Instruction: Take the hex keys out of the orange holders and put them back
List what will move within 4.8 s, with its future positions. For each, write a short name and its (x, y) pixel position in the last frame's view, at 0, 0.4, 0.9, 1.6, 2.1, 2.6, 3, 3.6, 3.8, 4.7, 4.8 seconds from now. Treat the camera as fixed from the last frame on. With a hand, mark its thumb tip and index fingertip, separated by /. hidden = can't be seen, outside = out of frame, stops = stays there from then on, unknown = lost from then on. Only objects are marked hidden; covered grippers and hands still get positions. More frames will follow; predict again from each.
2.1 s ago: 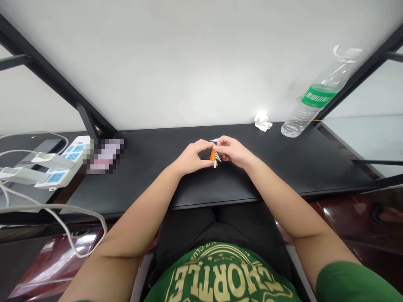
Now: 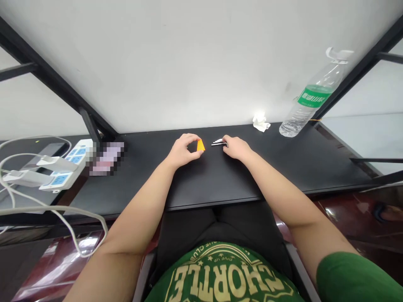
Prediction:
orange hex key holder: (200, 146) (201, 147) (200, 146) (202, 148) (204, 150) (202, 152) (202, 153) (201, 153) (201, 154) stops
silver hex key: (218, 144) (218, 152) (211, 147) (209, 151) (208, 154) hidden hidden hidden hidden hidden hidden
silver hex key: hidden hidden hidden hidden hidden (221, 146) (210, 153) stops
left hand: (201, 151)/(202, 143) (202, 152)/(203, 144) (201, 151)/(201, 143) (203, 155)/(202, 149) (207, 157)/(205, 151) (205, 160)/(201, 148) (205, 160)/(203, 149) (206, 160)/(202, 151) (207, 161)/(202, 152) (208, 159)/(205, 152) (209, 161)/(206, 153)
right hand: (226, 148)/(224, 144) (226, 156)/(226, 155) (219, 148)/(219, 150) (213, 151)/(209, 154) (213, 150)/(209, 150) (227, 147)/(225, 149) (218, 153)/(216, 155) (216, 152)/(213, 156) (215, 154)/(210, 157) (214, 159)/(208, 155) (215, 159)/(208, 154)

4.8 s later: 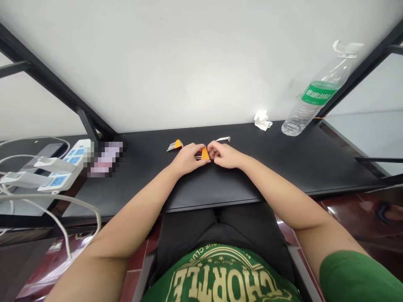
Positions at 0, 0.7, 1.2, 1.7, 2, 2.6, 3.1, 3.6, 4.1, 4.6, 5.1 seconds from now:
silver hex key: hidden (223, 149) (210, 152) (209, 152) (209, 155) hidden hidden hidden hidden hidden hidden
silver hex key: hidden hidden hidden hidden hidden (222, 138) (223, 149) (210, 153) stops
right hand: (215, 159)/(208, 153) (229, 154)/(229, 154) (217, 151)/(215, 154) (215, 150)/(212, 155) (209, 154)/(208, 156) (227, 143)/(223, 139) (227, 153)/(228, 153) (216, 153)/(213, 155) (216, 151)/(213, 156) (215, 153)/(213, 157) (215, 158)/(209, 154)

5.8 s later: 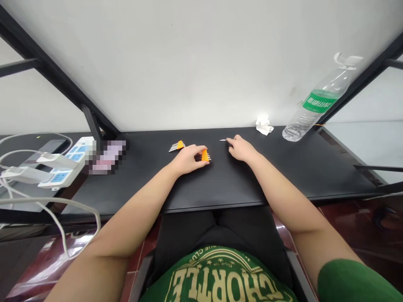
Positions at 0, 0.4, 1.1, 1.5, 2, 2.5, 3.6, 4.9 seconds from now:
silver hex key: (224, 140) (226, 149) (211, 153) (210, 152) (210, 152) (210, 154) hidden hidden
small silver hex key: hidden (227, 140) (227, 140) (227, 140) (227, 140) (227, 140) (227, 150) (211, 154)
right hand: (231, 147)/(226, 142) (232, 151)/(230, 153) (217, 153)/(214, 157) (217, 151)/(213, 156) (217, 152)/(213, 157) (217, 155)/(210, 158) (232, 154)/(231, 154) (217, 156)/(215, 161)

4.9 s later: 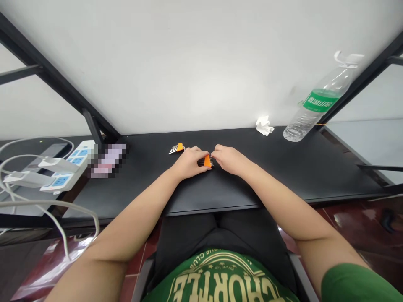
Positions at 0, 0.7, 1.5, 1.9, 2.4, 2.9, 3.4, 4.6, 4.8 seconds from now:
orange hex key holder: (207, 162) (207, 157) (205, 158) (206, 159) (206, 160) (207, 161) (211, 163) (222, 146) (224, 143)
orange hex key holder: (180, 147) (180, 147) (180, 147) (180, 147) (180, 147) (180, 147) (180, 147) (188, 150) (199, 152)
bunch of silver hex keys: (174, 149) (174, 149) (174, 149) (174, 149) (174, 149) (174, 149) (174, 149) (191, 152) (203, 154)
bunch of silver hex keys: hidden hidden hidden hidden hidden hidden (207, 162) (219, 144) (218, 143)
small silver hex key: (211, 156) (210, 153) (222, 155) (212, 155) (212, 154) (210, 155) hidden hidden hidden
left hand: (209, 168)/(210, 158) (210, 165)/(210, 154) (208, 165)/(208, 151) (208, 166)/(209, 153) (208, 167)/(209, 155) (209, 167)/(210, 156) (213, 167)/(215, 156) (190, 156)/(188, 146) (202, 159)/(200, 148)
right hand: (217, 158)/(215, 162) (209, 156)/(209, 156) (229, 159)/(228, 159) (219, 159)/(217, 160) (219, 158)/(217, 160) (215, 155)/(213, 159) (207, 158)/(212, 156) (217, 146)/(216, 143) (204, 153)/(205, 154)

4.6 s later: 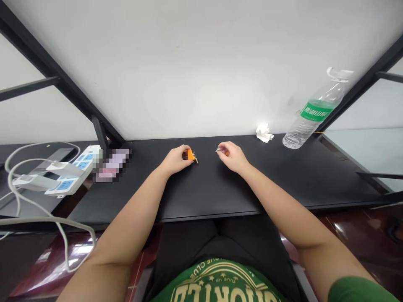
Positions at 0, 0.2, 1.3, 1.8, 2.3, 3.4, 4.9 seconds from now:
orange hex key holder: (191, 155) (202, 157) (206, 163) (195, 160) (196, 160) (197, 160) (200, 159)
bunch of silver hex keys: (194, 158) (206, 160) (210, 164) (213, 163) (213, 167) (213, 167) (207, 175)
left hand: (192, 161)/(191, 151) (204, 165)/(202, 154) (208, 169)/(211, 159) (197, 165)/(198, 157) (198, 165)/(199, 156) (200, 166)/(201, 156) (202, 166)/(200, 155)
right hand: (218, 152)/(217, 149) (206, 159)/(207, 159) (206, 165)/(214, 170) (211, 156)/(221, 163) (221, 154)/(231, 167) (218, 158)/(217, 155) (211, 171)/(213, 171)

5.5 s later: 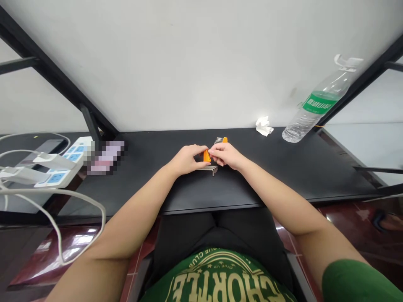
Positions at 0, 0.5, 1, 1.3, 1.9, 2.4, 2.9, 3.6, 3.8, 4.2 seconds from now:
orange hex key holder: (225, 140) (225, 140) (225, 140) (225, 140) (225, 143) (214, 152) (206, 153) (205, 154) (203, 153) (199, 151)
orange hex key holder: (207, 156) (194, 153) (193, 152) (194, 152) (189, 150) (187, 148) (183, 146) hidden hidden hidden
bunch of silver hex keys: (220, 141) (220, 141) (220, 141) (220, 141) (220, 142) (210, 149) (210, 153) (210, 153) (210, 153) (211, 148)
left hand: (209, 163)/(208, 156) (197, 159)/(196, 153) (197, 158)/(195, 153) (197, 159)/(196, 151) (192, 153)/(189, 146) (207, 159)/(210, 140) (212, 159)/(212, 152) (210, 159)/(208, 153) (210, 159)/(206, 154) (205, 157)/(201, 151)
right hand: (206, 151)/(213, 157) (216, 161)/(222, 166) (222, 162)/(224, 163) (214, 172)/(216, 170) (228, 143)/(228, 138) (216, 155)/(217, 156) (209, 156)/(214, 158) (209, 154)/(214, 158) (212, 151)/(217, 156) (216, 144)/(222, 147)

